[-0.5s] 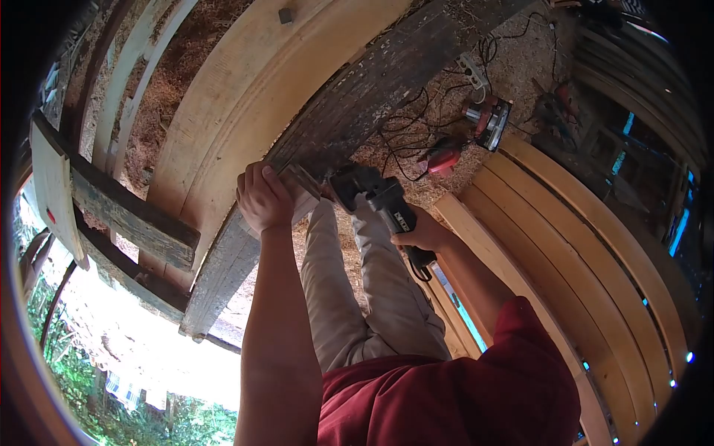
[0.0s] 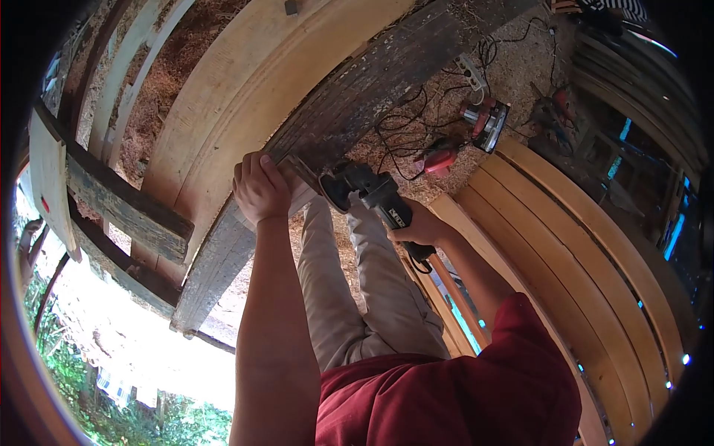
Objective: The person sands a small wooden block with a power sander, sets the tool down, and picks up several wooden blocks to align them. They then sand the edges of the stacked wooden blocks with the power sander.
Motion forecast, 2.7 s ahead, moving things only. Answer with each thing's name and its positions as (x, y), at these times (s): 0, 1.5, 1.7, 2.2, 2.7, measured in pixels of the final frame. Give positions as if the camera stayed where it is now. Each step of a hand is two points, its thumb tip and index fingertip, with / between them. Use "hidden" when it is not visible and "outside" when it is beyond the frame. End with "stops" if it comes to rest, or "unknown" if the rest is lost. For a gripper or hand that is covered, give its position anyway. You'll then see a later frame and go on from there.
black handheld power sander: (383, 203) (407, 176) (406, 165) (357, 146) (363, 193)
small wooden block: (290, 187) (275, 200) (272, 200) (273, 202) (246, 228)
left hand: (264, 156)/(268, 160) (267, 163)/(261, 164) (268, 163)/(260, 163) (269, 167)/(259, 162) (306, 274)/(288, 250)
right hand: (390, 237)/(388, 215) (403, 213)/(407, 199) (400, 206)/(403, 194) (360, 170)/(359, 160) (359, 206)/(361, 198)

